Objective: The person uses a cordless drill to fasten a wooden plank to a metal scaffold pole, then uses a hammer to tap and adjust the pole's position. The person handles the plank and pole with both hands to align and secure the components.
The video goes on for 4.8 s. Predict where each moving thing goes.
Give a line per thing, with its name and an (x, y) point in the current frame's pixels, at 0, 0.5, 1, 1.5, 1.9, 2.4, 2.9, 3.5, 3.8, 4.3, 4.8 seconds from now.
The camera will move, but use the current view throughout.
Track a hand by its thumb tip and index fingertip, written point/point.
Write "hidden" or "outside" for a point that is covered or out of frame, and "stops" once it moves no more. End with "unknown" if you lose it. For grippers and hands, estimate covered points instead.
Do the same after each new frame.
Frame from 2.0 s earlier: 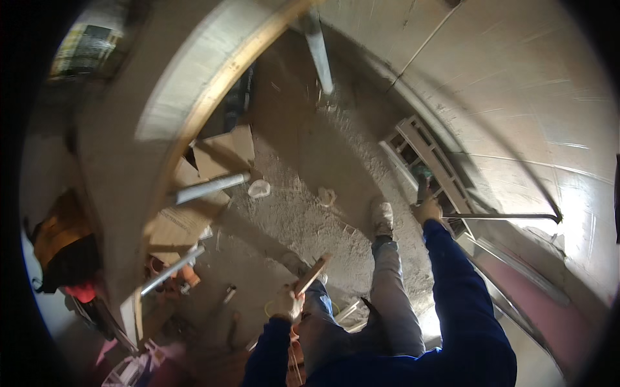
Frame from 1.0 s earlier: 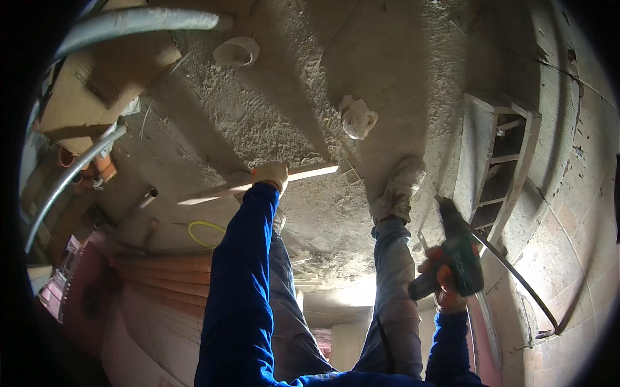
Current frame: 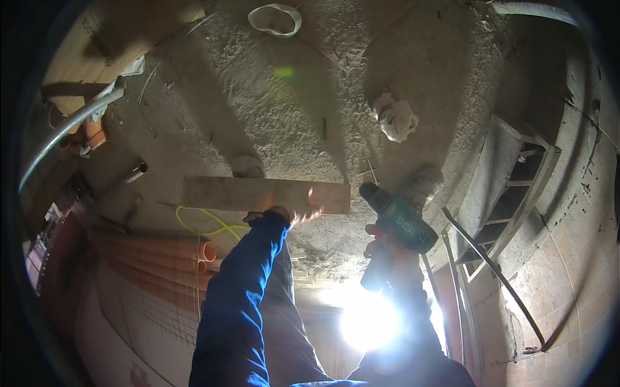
green cordless drill: (399, 222) (407, 216) (420, 215) (421, 220) (422, 222) (405, 215) (398, 223) (413, 238) (418, 235) (415, 240) (392, 254)
small dark drill bit: (324, 128) (333, 137) (346, 150) (368, 173) (380, 185) (340, 164) (346, 155) (350, 171) (350, 177) (330, 179) (318, 181)
left hand: (313, 205)/(306, 190) (327, 125)/(322, 129) (341, 147)/(339, 121) (351, 164)/(354, 137) (368, 187)/(364, 165) (365, 174)/(337, 145) (360, 169)/(338, 133) (382, 200)/(346, 141) (385, 211)/(348, 148) (382, 197)/(358, 147) (361, 205)/(367, 155)
right hand: (386, 237)/(385, 220) (397, 233)/(385, 222) (413, 229)/(398, 216) (416, 238)/(400, 228) (420, 246)/(399, 223) (390, 230)/(384, 209) (386, 248)/(381, 216) (391, 261)/(381, 221) (400, 266)/(381, 229) (387, 267)/(377, 237) (368, 272)/(370, 232)

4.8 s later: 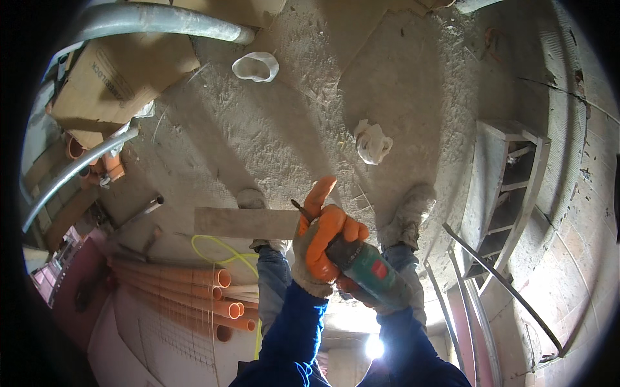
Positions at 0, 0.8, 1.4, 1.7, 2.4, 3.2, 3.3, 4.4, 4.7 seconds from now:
green cordless drill: (368, 269) (382, 237) (378, 233) (377, 234) (393, 225) (394, 246) stops
small dark drill bit: (298, 207) (312, 200) (298, 209) (297, 212) (354, 192) (356, 223) stops
left hand: (321, 223)/(329, 180) (334, 209)/(344, 192) (340, 222)/(342, 189) (338, 228)/(346, 192) (308, 228)/(316, 211) (305, 218)/(310, 215) stops
right hand: (348, 287)/(351, 251) (367, 253)/(360, 241) (363, 250)/(362, 238) (366, 257)/(360, 232) (377, 238)/(383, 222) (381, 256)/(380, 253) (381, 256)/(380, 253) (390, 246)/(384, 245) (387, 248)/(380, 249)

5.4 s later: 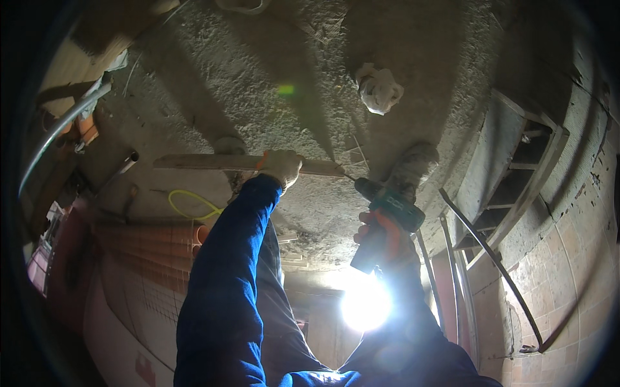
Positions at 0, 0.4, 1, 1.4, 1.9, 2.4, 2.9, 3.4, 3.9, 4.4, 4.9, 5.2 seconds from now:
green cordless drill: (392, 204) (395, 200) (392, 204) (392, 203) (395, 203) (395, 203) (396, 202) (397, 203) (397, 203) (384, 210) (399, 210) (404, 209)
right hand: (380, 213)/(375, 211) (383, 212)/(380, 208) (381, 211)/(373, 211) (381, 210)/(374, 209) (385, 211)/(384, 210) (390, 208)/(383, 210) (390, 208)/(392, 207) (391, 209)/(391, 208) (391, 212)/(387, 212) (379, 224)/(373, 219) (390, 219)/(384, 217) (395, 220)/(387, 218)

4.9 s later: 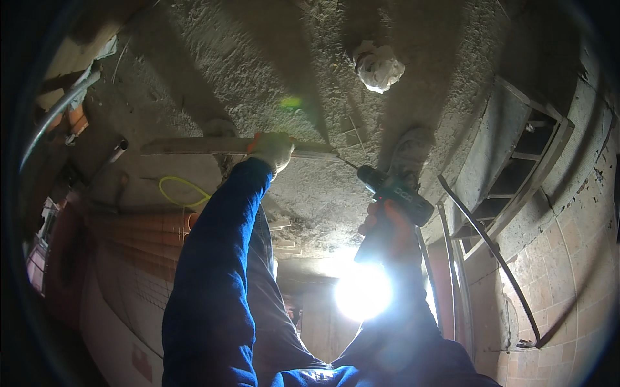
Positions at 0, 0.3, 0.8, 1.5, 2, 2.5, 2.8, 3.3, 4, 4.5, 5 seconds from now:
green cordless drill: (398, 195) (403, 194) (404, 189) (363, 196) (364, 197) (349, 196) (345, 197) (313, 205) (309, 204) (308, 213) (332, 201)
short wooden plank: (240, 146) (240, 146) (241, 146) (245, 164) (242, 184) stops
small dark drill bit: (351, 164) (355, 165) (363, 156) (335, 156) (326, 156) (312, 158) (312, 158) (308, 160) (302, 155) (297, 160) (302, 161)
left hand: (283, 150)/(286, 147) (283, 151)/(288, 145) (283, 150)/(288, 146) (299, 158)/(287, 142) (290, 168)/(275, 156) (291, 170)/(276, 158) (291, 171)/(276, 159) (291, 172)/(275, 159) (284, 166)/(269, 156) (280, 163)/(267, 157) (285, 166)/(267, 158)
right hand: (388, 205)/(381, 202) (393, 206)/(385, 204) (389, 206)/(383, 199) (347, 216)/(351, 195) (353, 212)/(349, 205) (331, 214)/(332, 201) (324, 215)/(331, 198) (317, 221)/(329, 184) (323, 219)/(319, 184) (321, 228)/(317, 191) (325, 232)/(343, 187)

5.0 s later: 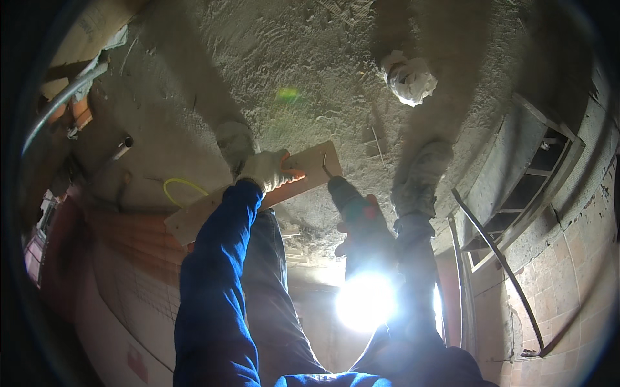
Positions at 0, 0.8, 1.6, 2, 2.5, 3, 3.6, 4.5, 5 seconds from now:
green cordless drill: (356, 215) (426, 205) (423, 187) (402, 184) (387, 185) (396, 184) (418, 186) (425, 188) (427, 197)
short wooden plank: (255, 191) (227, 140) (256, 162) (111, 205) hidden hidden hidden hidden hidden
left hand: (302, 175)/(282, 165) (274, 153)/(271, 144) (288, 184)/(289, 178) (134, 211)/(130, 203) (267, 161)/(275, 142) (242, 170)/(245, 163) (327, 173)/(322, 123) (383, 266)/(402, 205) (310, 257)/(290, 219)
right hand: (348, 247)/(369, 201) (403, 211)/(400, 204) (399, 189)/(399, 184) (376, 192)/(378, 184) (362, 193)/(365, 184) (375, 193)/(376, 184) (395, 195)/(397, 187) (404, 201)/(405, 189) (408, 211)/(410, 199)

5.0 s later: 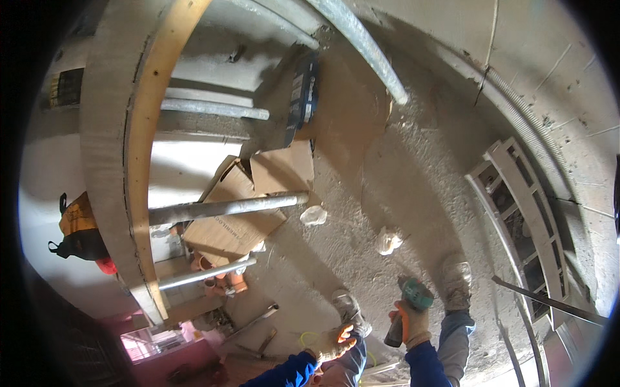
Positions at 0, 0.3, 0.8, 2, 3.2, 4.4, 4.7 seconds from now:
green cordless drill: (415, 294) (418, 296) (417, 292) (400, 286) (470, 264) (511, 247) (511, 247)
left hand: (355, 341)/(351, 327) (355, 340)/(352, 329) (349, 335)/(349, 324) (179, 212)/(182, 204) (184, 212)/(177, 204) (200, 205)/(202, 198) (209, 196)/(204, 193)
right hand: (398, 305)/(403, 299) (401, 307)/(407, 302) (405, 303)/(408, 300) (395, 299)/(399, 296) (464, 280)/(493, 253) (470, 292)/(486, 273) (431, 308)/(443, 291)

